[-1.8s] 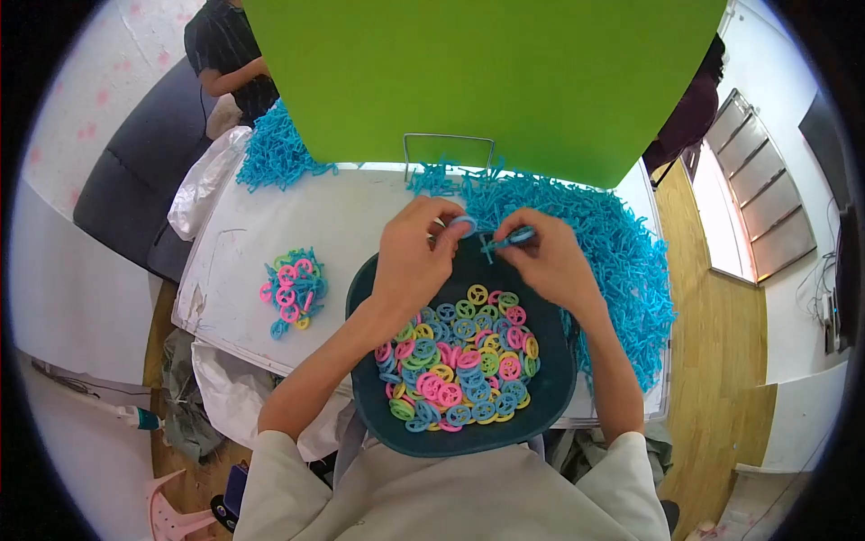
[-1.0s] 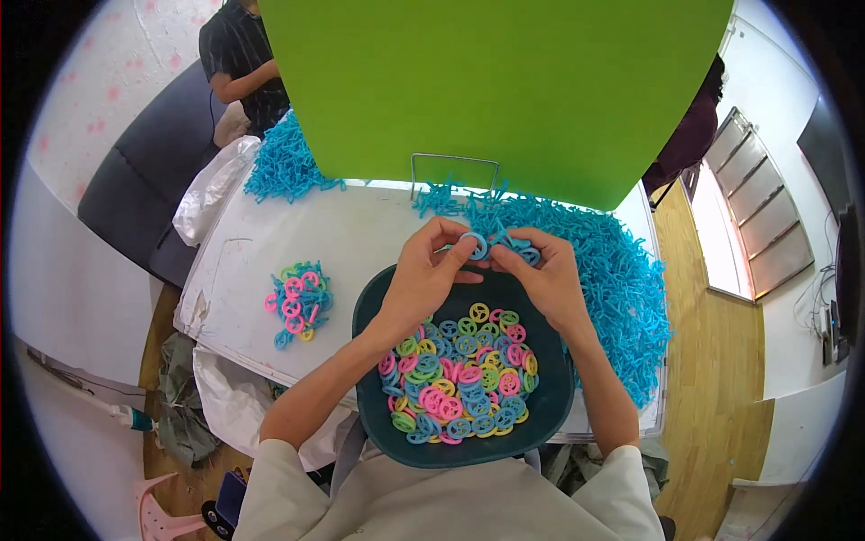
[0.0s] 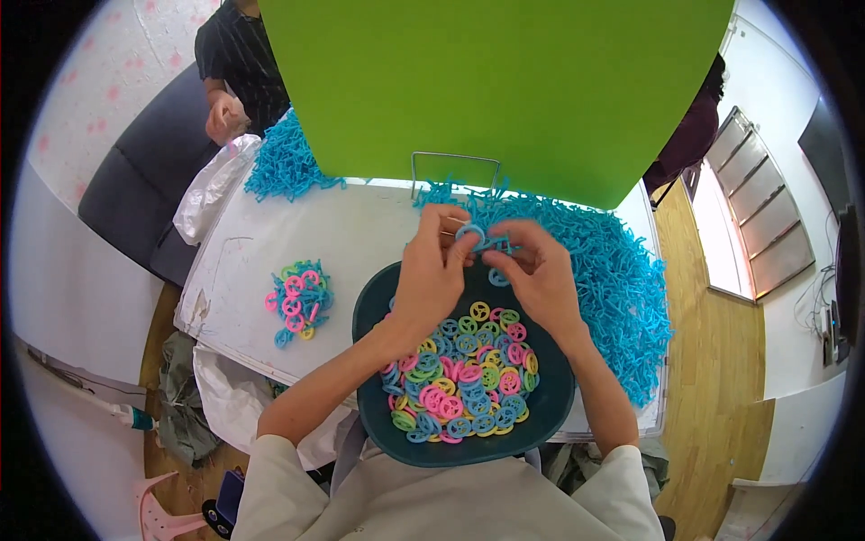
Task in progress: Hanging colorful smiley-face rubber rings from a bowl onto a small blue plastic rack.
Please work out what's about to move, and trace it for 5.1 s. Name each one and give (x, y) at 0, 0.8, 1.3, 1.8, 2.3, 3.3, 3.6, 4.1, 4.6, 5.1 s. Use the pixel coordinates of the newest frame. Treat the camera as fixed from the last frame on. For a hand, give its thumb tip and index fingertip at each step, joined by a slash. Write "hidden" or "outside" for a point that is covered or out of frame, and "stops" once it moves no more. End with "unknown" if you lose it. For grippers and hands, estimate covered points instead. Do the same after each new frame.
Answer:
small blue plastic rack: (497, 246) (500, 247) (501, 254) (495, 260) (493, 261) (462, 248) (316, 262) hidden hidden hidden
light blue ring: (499, 276) (497, 275) (497, 288) (492, 289) (488, 288) (445, 277) (314, 282) hidden hidden hidden
light blue ring: (469, 237) (479, 234) (485, 239) (482, 239) (477, 240) (453, 224) (315, 246) hidden hidden hidden
small blue plastic rack: hidden hidden hidden hidden hidden hidden hidden hidden (545, 218) (497, 252)
left hand: (469, 239)/(465, 226) (470, 231)/(479, 218) (476, 237)/(485, 222) (474, 235)/(477, 225) (464, 235)/(470, 228) (435, 217)/(444, 209) (315, 231)/(322, 225) (397, 287)/(408, 271) (467, 324)/(472, 305) (468, 236)/(467, 236)
right hand: (494, 251)/(497, 220) (500, 250)/(499, 238) (499, 248)/(499, 242) (496, 247)/(497, 245) (494, 247)/(490, 249) (481, 269)/(475, 227) (533, 230)/(530, 203) (559, 272)/(549, 252) (543, 225)/(537, 201) (496, 262)/(495, 244)

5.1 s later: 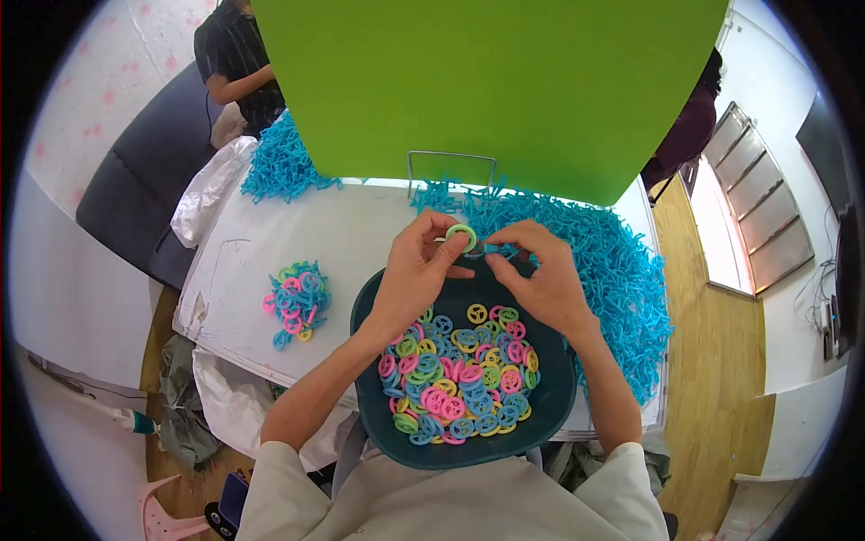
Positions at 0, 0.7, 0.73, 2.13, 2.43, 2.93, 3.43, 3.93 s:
small blue plastic rack: (495, 250) (491, 243) (491, 241) (508, 261) (505, 249) (492, 246) (511, 249) (512, 254)
light green ring: (461, 238) (468, 239) (471, 238) (485, 249) (482, 246) (465, 241) (476, 238) (489, 270)
left hand: (466, 235)/(464, 234) (464, 239)/(474, 228) (463, 239)/(476, 224) (474, 251)/(485, 236) (472, 250)/(481, 238) (385, 303)/(382, 275) unknown
right hand: (494, 260)/(492, 242) (496, 255)/(496, 238) (496, 254)/(496, 236) (501, 252)/(500, 246) (511, 248)/(511, 237) (494, 247)/(494, 233) (504, 244)/(503, 227) (508, 235)/(505, 231)

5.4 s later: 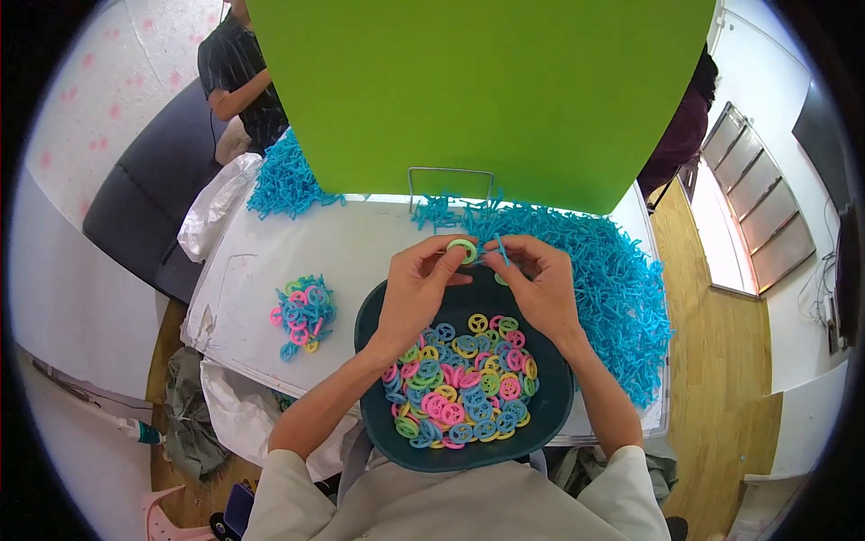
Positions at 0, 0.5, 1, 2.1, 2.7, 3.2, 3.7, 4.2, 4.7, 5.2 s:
small blue plastic rack: (497, 250) (494, 258) (497, 254) (494, 267) (465, 255) hidden hidden hidden hidden hidden
light green ring: (503, 277) (499, 284) (496, 290) (489, 297) (457, 287) (399, 300) (349, 311) hidden hidden hidden
light green ring: (461, 252) (462, 261) (466, 255) (472, 253) (446, 242) (402, 267) (366, 288) stops
small blue plastic rack: hidden hidden hidden hidden hidden hidden (557, 224) (492, 252) (484, 276) (487, 267)
left hand: (460, 248)/(472, 240) (461, 260)/(470, 256) (463, 254)/(468, 243) (466, 254)/(469, 240) (436, 239)/(444, 232) (301, 276)/(305, 261) (465, 342)/(474, 327) (465, 281)/(467, 266) (459, 269)/(468, 257) (453, 268)/(468, 249)
right hand: (491, 259)/(490, 245) (484, 271)/(487, 254) (487, 266)/(491, 241) (490, 260)/(488, 257) (481, 267)/(476, 239) (555, 271)/(546, 255) (554, 231)/(560, 224) (505, 254)/(502, 249) (484, 280)/(483, 264) (484, 271)/(486, 274)

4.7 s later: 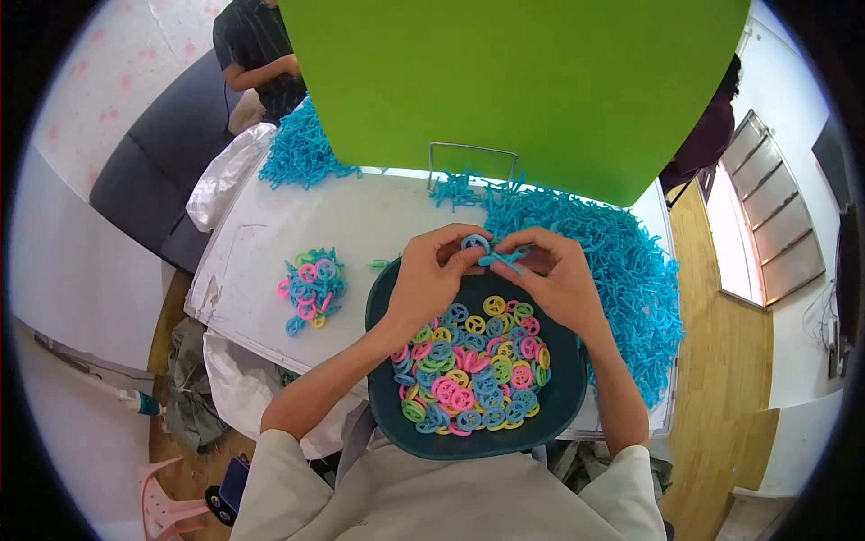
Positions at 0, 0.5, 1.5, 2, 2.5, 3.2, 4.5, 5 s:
small blue plastic rack: (504, 258) (508, 250) (520, 239) (528, 221) (543, 229) (518, 245) (509, 253) (507, 247)
light blue ring: (474, 246) (482, 246) (501, 244) (516, 235) (524, 245) (534, 260) hidden hidden
left hand: (478, 250)/(488, 238) (472, 248)/(489, 230) (490, 248)/(497, 233) (498, 245)/(505, 224) (461, 317)/(472, 304) (478, 239)/(475, 236) (472, 244)/(475, 240) (472, 238)/(472, 231)
right hand: (503, 263)/(503, 246) (505, 253)/(505, 257) (524, 232)/(522, 248) (533, 220)/(521, 209) (533, 231)/(509, 211) (499, 251)/(494, 241) (498, 266)/(503, 234) (500, 259)/(508, 230)

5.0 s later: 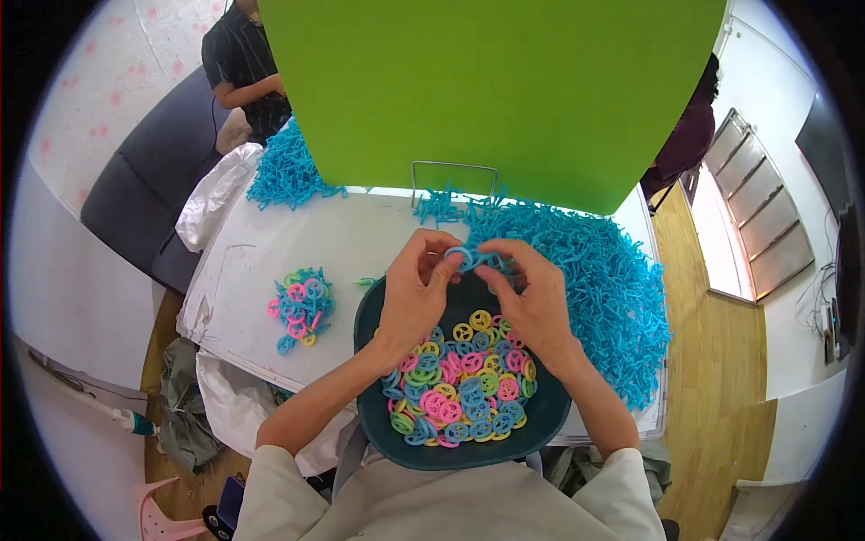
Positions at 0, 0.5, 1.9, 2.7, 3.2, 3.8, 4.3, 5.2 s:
small blue plastic rack: hidden hidden hidden (369, 261) (393, 209) (400, 223) hidden hidden
left hand: (454, 254)/(454, 247) (458, 254)/(464, 238) (363, 275)/(378, 254) (368, 268)/(373, 236) (400, 224)/(394, 215) (395, 265)/(397, 238) (402, 263)/(402, 246) (387, 285)/(400, 253)
right hand: (482, 273)/(489, 244) (491, 264)/(495, 254) (543, 267)/(536, 248) (532, 259)/(532, 246) (532, 260)/(535, 250) (533, 261)/(535, 253) (548, 247)/(547, 238) (557, 214)/(535, 211)

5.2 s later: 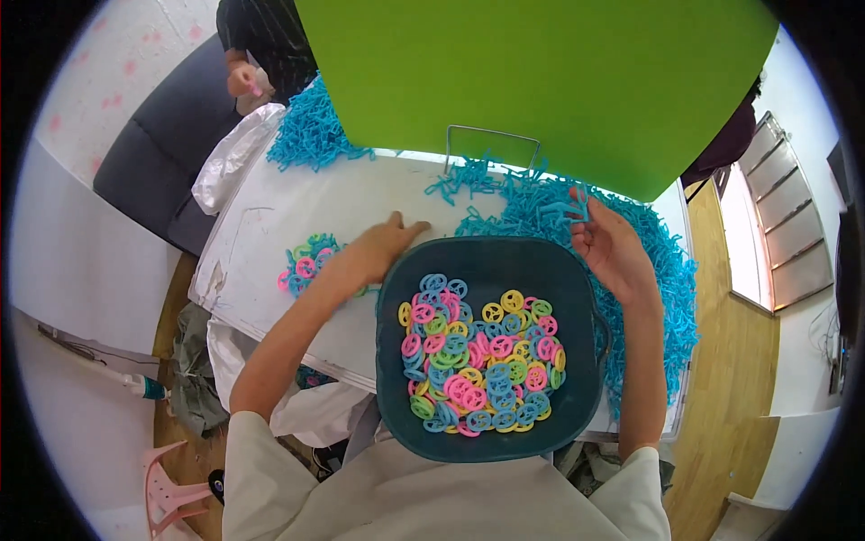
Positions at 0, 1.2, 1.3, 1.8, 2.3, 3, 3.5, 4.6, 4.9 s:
small blue plastic rack: (568, 210) (562, 212) (562, 223) (522, 250) (517, 256) (566, 227) (547, 234) (535, 243) (539, 244)
yellow ring: hidden hidden hidden hidden hidden (502, 290) (510, 237) (515, 228) (520, 231)
left hand: (410, 258)/(426, 225) (463, 231)/(451, 221) (453, 218)/(442, 216) (518, 230)/(513, 224) (495, 238)/(496, 221) (492, 290)/(497, 276) (510, 232)/(513, 230) (503, 226)/(516, 210) (506, 226)/(517, 214)
right hand: (599, 197)/(575, 191) (590, 201)/(576, 199) (585, 206)/(572, 204) (526, 267)/(520, 219) (534, 264)/(529, 236) (553, 227)/(541, 219) (531, 243)/(530, 229) (532, 237)/(536, 227) (536, 232)/(537, 227)

